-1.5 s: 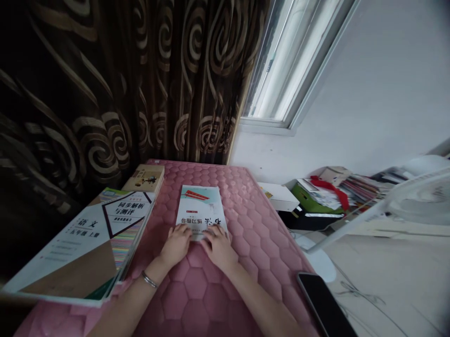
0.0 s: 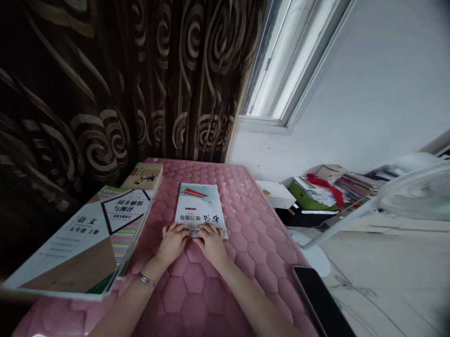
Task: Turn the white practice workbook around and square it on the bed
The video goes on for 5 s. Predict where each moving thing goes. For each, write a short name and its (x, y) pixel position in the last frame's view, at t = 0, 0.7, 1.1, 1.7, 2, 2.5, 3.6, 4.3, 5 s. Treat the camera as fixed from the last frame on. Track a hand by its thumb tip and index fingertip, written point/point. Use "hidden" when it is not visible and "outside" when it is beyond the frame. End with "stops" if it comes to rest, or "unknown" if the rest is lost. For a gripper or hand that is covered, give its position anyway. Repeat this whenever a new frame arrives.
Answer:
left hand: (187, 237)/(191, 238) (184, 238)/(187, 236) (197, 239)/(200, 234) (173, 210)/(178, 211) (176, 204)/(178, 203) (171, 215)/(172, 214) (172, 227)/(175, 227) (195, 229)/(199, 231) (169, 227)/(172, 229)
right hand: (195, 238)/(195, 235) (221, 225)/(218, 228) (209, 192)/(204, 187) (228, 200)/(231, 199) (233, 218)/(237, 216) (232, 218)/(235, 217) (231, 229)/(228, 228) (201, 231)/(201, 230) (240, 231)/(232, 230)

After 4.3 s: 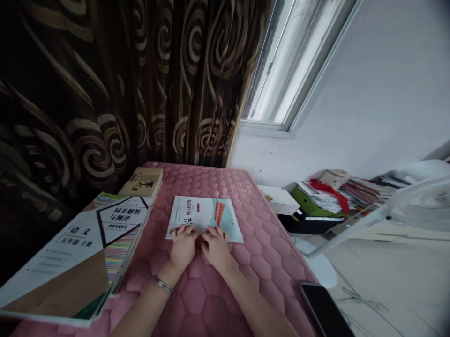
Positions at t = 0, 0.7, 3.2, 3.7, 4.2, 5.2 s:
white calligraphy practice workbook: (204, 217) (204, 217) (203, 208) (206, 203) (204, 223) (199, 230)
left hand: (195, 240)/(199, 242) (167, 237)/(170, 239) (181, 204)/(179, 203) (175, 201)/(177, 199) (180, 216)/(179, 211) (176, 222)/(174, 216)
right hand: (201, 242)/(201, 241) (243, 242)/(234, 240) (225, 207)/(223, 209) (232, 210)/(231, 211) (226, 217)/(224, 220) (217, 223)/(221, 217)

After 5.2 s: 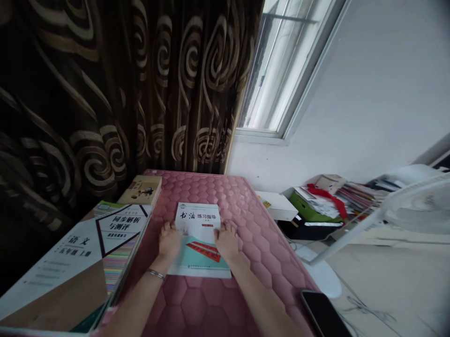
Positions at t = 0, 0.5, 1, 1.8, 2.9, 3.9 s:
white calligraphy practice workbook: (199, 238) (199, 237) (196, 231) (86, 262) (91, 264) (202, 233)
stack of workbooks with white and brown top cover: (83, 259) (83, 259) (83, 259) hidden hidden (204, 194)
right hand: (216, 230)/(220, 224) (220, 229)/(220, 237) (222, 220)/(223, 229) (120, 243)/(124, 255) (118, 255)/(120, 254) (230, 237)/(230, 225)

